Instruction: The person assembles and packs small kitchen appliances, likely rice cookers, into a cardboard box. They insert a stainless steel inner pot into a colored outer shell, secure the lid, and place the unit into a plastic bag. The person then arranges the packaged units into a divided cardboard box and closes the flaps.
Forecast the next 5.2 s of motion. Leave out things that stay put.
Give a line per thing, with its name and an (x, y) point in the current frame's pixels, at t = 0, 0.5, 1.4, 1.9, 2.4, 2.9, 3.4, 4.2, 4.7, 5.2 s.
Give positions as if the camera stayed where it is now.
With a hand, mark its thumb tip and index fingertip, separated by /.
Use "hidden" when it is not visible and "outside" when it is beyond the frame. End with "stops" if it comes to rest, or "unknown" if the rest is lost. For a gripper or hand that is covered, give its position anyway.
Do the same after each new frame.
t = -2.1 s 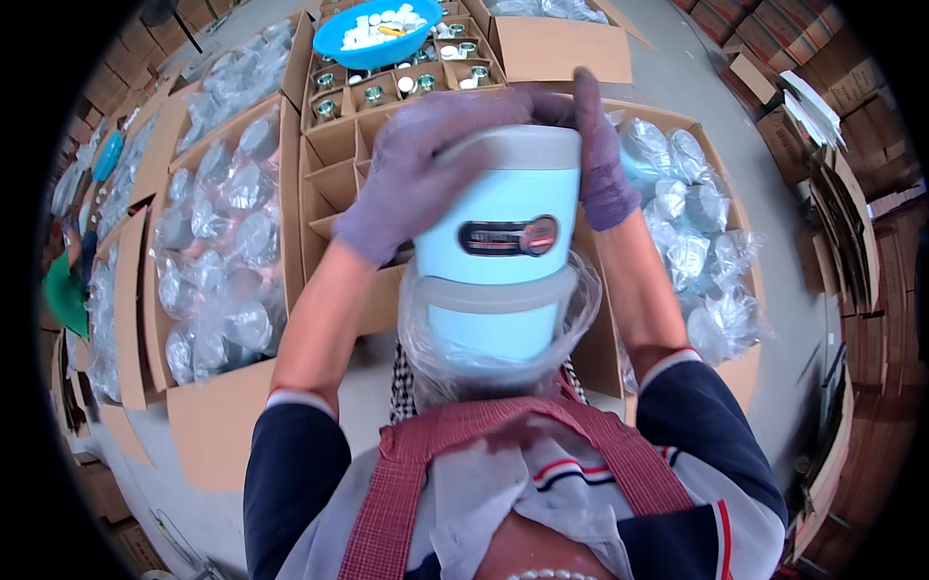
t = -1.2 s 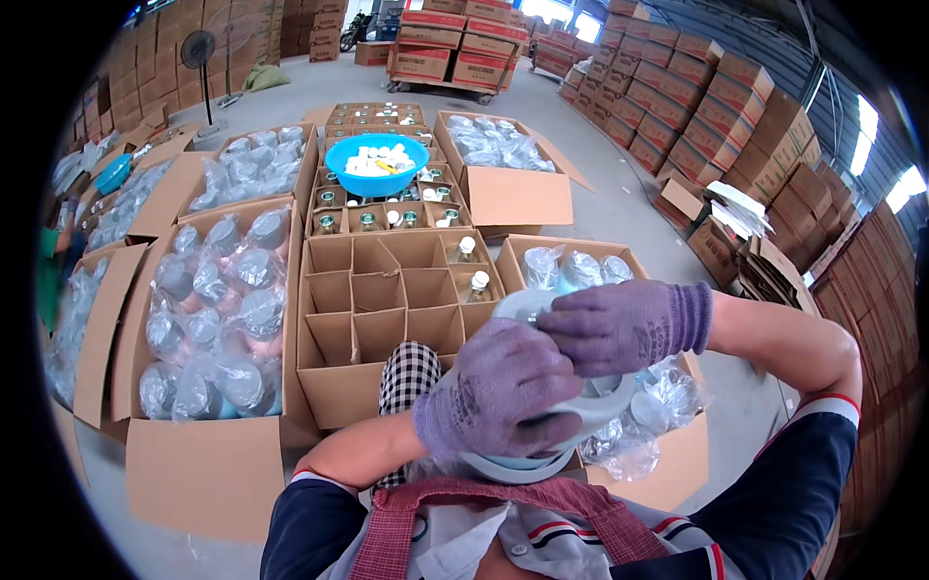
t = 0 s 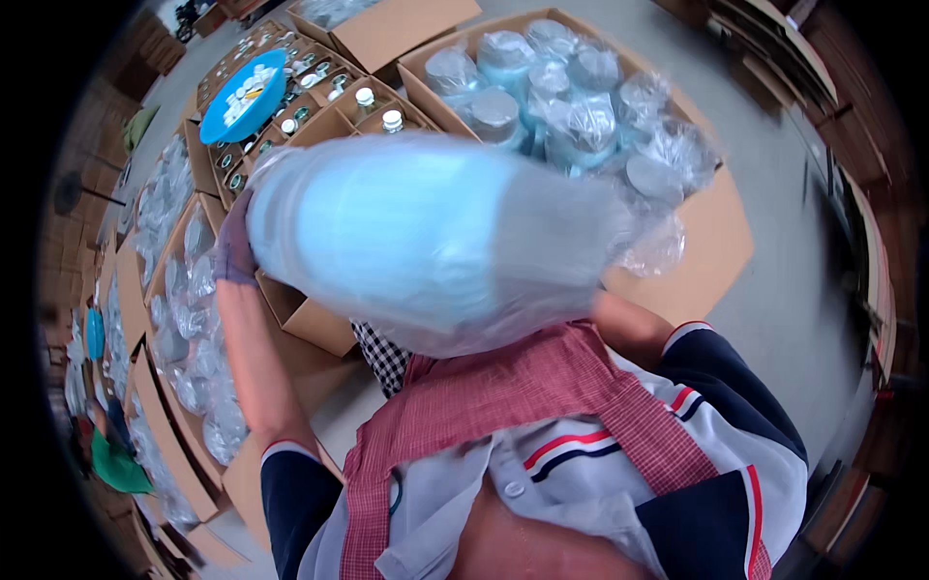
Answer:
light blue thermos shell: (421, 239) (569, 145) (512, 195) (530, 150) stops
light blue thermos shell: (584, 130) (584, 130) (584, 130) (663, 35) (396, 226) (334, 253) (346, 224) (397, 238) stops
gray screw-on thermos base: hidden hidden hidden hidden (340, 129) (296, 202) (312, 166) (256, 160) (300, 192) (232, 219)
silver glass vacuum liner: (392, 125) (392, 125) (392, 125) (392, 125) (392, 125) (392, 125) (392, 125) (392, 125) (310, 71) (281, 108)
clear plastic bag: (436, 244) (571, 154) (510, 201) (530, 152) (530, 152) (530, 152) (530, 152) (530, 152) hidden hidden
clear plastic bag: (584, 128) (584, 128) (584, 128) (620, 64) (415, 293) (374, 297) stops
left hand: (248, 196)/(265, 182) (490, 36)/(485, 22) (532, 189)/(538, 150) (450, 98)/(435, 86) (386, 269)/(324, 236) (223, 215)/(254, 192) (243, 159)/(252, 135) (222, 146)/(218, 135) (297, 150)/(332, 141) (213, 97)/(203, 55)
right hand: (517, 279)/(500, 257) (560, 199)/(566, 198) (545, 181)/(543, 182) (624, 127)/(624, 117) (393, 149)/(401, 120) (291, 153)/(305, 178) (324, 80)/(293, 119) (335, 95)/(338, 102) (299, 58)/(295, 47) (335, 14)/(298, 57)

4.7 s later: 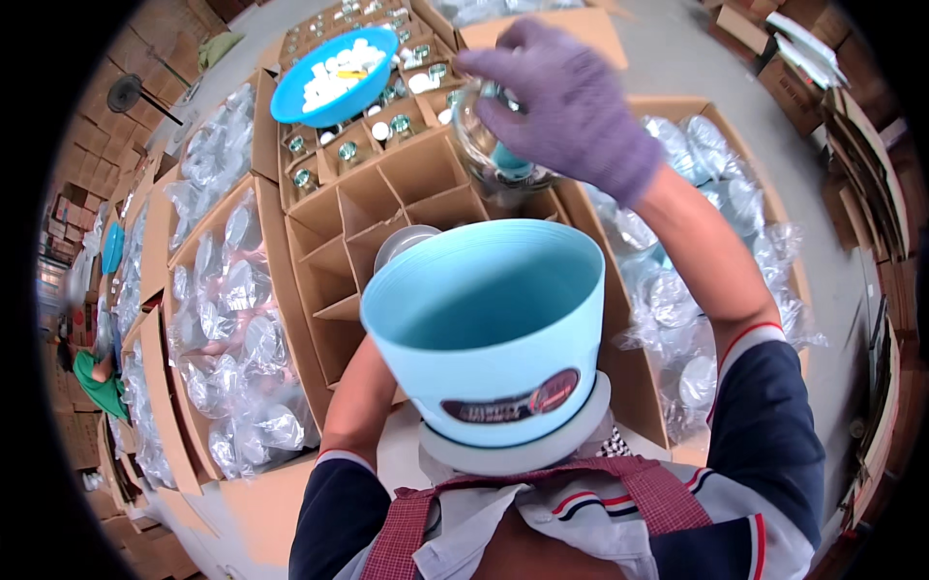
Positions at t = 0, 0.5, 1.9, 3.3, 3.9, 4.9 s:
light blue thermos shell: (496, 355) (496, 355) (497, 380) (504, 369) (552, 472) (561, 402)
gray screw-on thermos base: (406, 249) (360, 426) (463, 310) (474, 332) outside (667, 460)
silver glass vacuum liner: (504, 138) (490, 297) hidden hidden hidden hidden
clear plastic bag: (503, 485) (503, 485) (503, 485) (503, 485) (503, 485) (515, 564)
left hand: (427, 214)/(470, 207) (362, 276)/(324, 49) (420, 367)/(436, 292) (391, 321)/(437, 226) outside (482, 575)/(418, 448)
right hand: (483, 95)/(480, 73) (611, 93)/(503, 117) (591, 214)/(522, 252) (599, 107)/(504, 165) (724, 478)/(704, 465) (741, 157)/(633, 187)

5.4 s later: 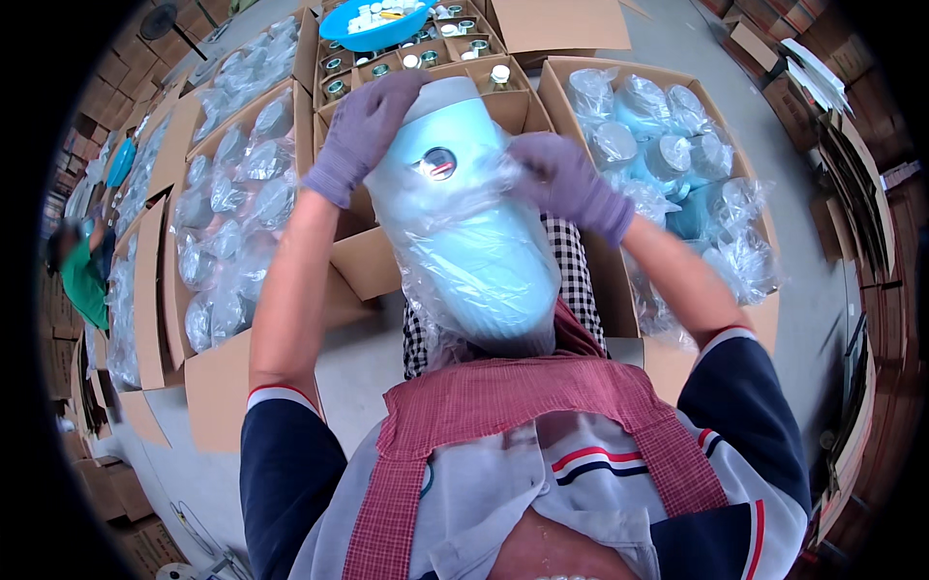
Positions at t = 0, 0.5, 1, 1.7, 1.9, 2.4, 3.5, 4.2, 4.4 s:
light blue thermos shell: (467, 217) (482, 235) (747, 252) (697, 207) stops
light blue thermos shell: (707, 155) (707, 155) (707, 155) (707, 155) (707, 155) (813, 183) (445, 223) (501, 170) (489, 178)
gray screw-on thermos base: (436, 99) (352, 154) hidden hidden hidden hidden hidden hidden hidden
gray screw-on thermos base: hidden hidden hidden hidden hidden hidden (398, 131) (481, 62) (471, 58)
clear plastic bag: (467, 246) (494, 241) (737, 266) (697, 208) (697, 208) (697, 208) (697, 208) (697, 208) hidden
clear plastic bag: hidden (746, 189) (746, 189) (746, 189) (746, 189) (822, 189) (458, 268) (483, 241) (493, 231)
left hand: (421, 114)/(424, 76) (337, 123)/(342, 126) (623, 214)/(619, 192) (606, 219)/(600, 197) (612, 218)/(610, 198) (604, 177)/(599, 169) (351, 107)/(377, 93) (463, 52)/(483, 33) (403, 27)/(433, 7)
right hand: (497, 190)/(495, 147) (558, 266)/(543, 242) (697, 294)/(707, 283) (764, 226)/(758, 220) (685, 246)/(685, 251) (781, 220)/(779, 209) (419, 93)/(427, 107) (537, 41)/(508, 52) (509, 45)/(503, 44)

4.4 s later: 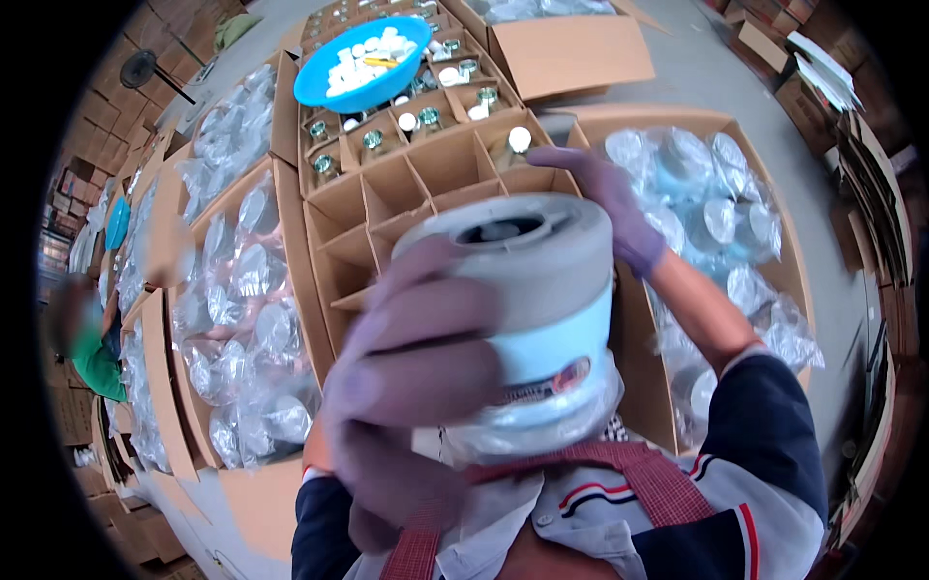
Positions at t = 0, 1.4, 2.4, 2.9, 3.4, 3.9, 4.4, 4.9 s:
light blue thermos shell: (530, 355) (531, 366) (531, 366) (528, 380) (533, 382) (538, 371) (530, 367) (608, 502)
gray screw-on thermos base: (508, 254) (403, 355) (436, 149) (525, 303) (520, 268) (536, 255) (524, 244) (691, 488)
silver glass vacuum liner: (517, 148) (482, 152) (502, 307) hidden hidden hidden hidden hidden
left hand: (388, 257)/(434, 165) (344, 221)/(342, 102) (359, 186)/(309, 121) (479, 359)/(498, 288) (328, 231)/(375, 171) (445, 250)/(467, 194) (417, 262)/(431, 186) (669, 561)/(659, 578)
right hand: (558, 191)/(539, 153) (598, 48)/(534, 32) (630, 84)/(526, 66) (643, 225)/(571, 246) (724, 171)/(609, 126) (727, 149)/(573, 148) (625, 118)/(531, 164) (735, 423)/(721, 406)

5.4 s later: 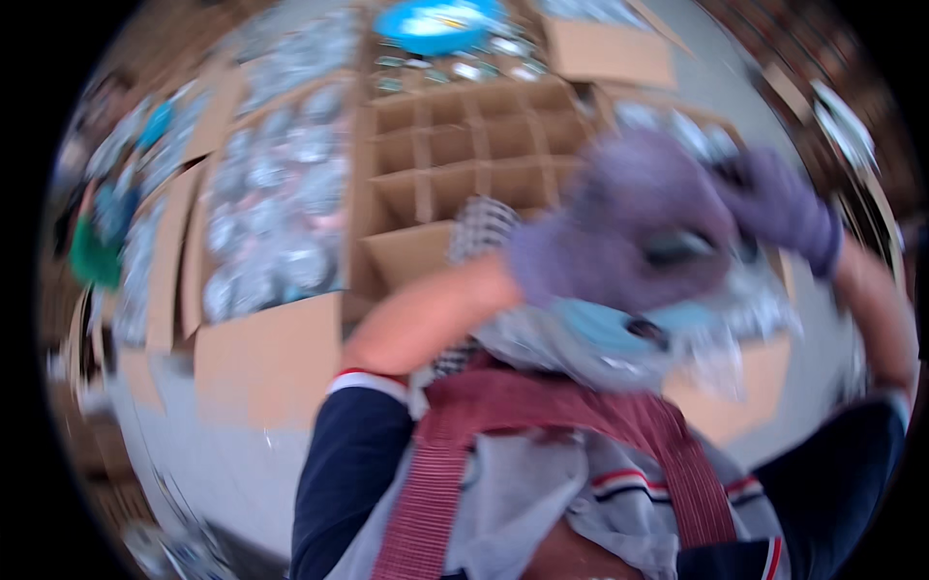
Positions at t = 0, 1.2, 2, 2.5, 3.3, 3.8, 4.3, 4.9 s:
light blue thermos shell: (617, 312) (510, 232) (766, 292) (753, 206) (753, 206) hidden hidden hidden
gray screw-on thermos base: (690, 254) (423, 122) hidden hidden hidden hidden hidden hidden
clear plastic bag: (573, 348) (517, 238) (772, 286) (759, 193) hidden hidden hidden hidden
cardboard box with dividers: (464, 167) (464, 167) (533, 168) (500, 176) (542, 45) (665, 158) (715, 185) (701, 209)
white foam sheet: hidden hidden hidden hidden hidden hidden (676, 117) (682, 192)
left hand: (702, 270)/(708, 247) (404, 104)/(413, 109) (465, 151)/(476, 156) (421, 252)/(419, 223) (184, 129)/(156, 152) (495, 124)/(517, 103) (692, 373)/(713, 355) (579, 77)/(605, 100)
right hand: (704, 195)/(713, 185) (586, 304)/(578, 279) (739, 289)/(738, 296) (714, 214)/(717, 201) unknown

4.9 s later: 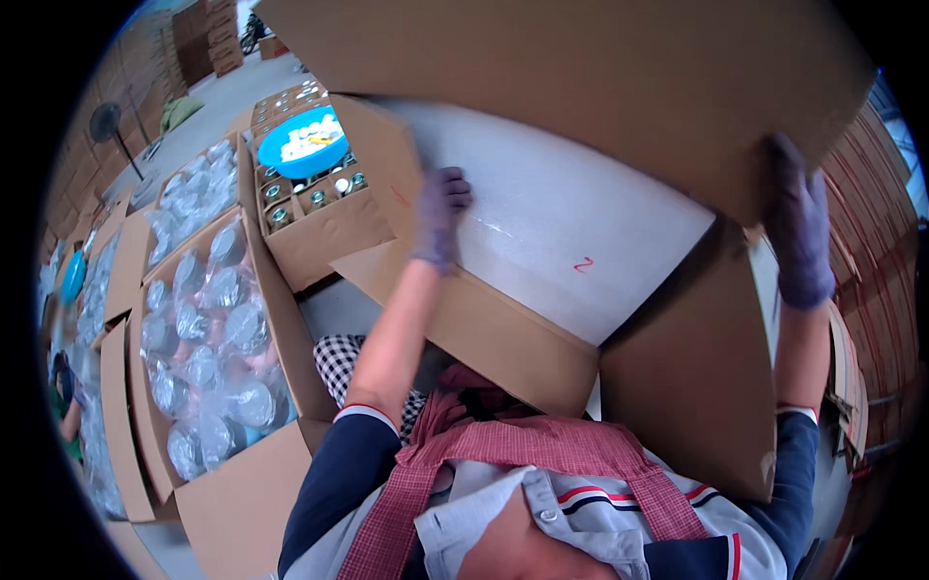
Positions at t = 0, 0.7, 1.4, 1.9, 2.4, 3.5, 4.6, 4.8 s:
cardboard box with dividers: (566, 232) (542, 221) (504, 254) (489, 253) (471, 238) (622, 242) (728, 296) (728, 296)
white foam sheet: (552, 225) (690, 99) (620, 115) (686, 178) (686, 178) hidden hidden hidden
left hand: (439, 164)/(465, 176) (435, 28)/outside (561, 135)/(599, 122) (372, 232)/(342, 220) (340, 311)/(341, 307) (529, 68)/(532, 72) (478, 396)/(466, 389) (473, 384)/(463, 378)
right hand: (767, 155)/(752, 121) (652, 76)/(640, 55) (601, 179)/(592, 156) (626, 189)/(620, 182) (502, 168)/(509, 151) (779, 341)/(777, 327) (567, 340)/(578, 323) (575, 362)/(580, 346)

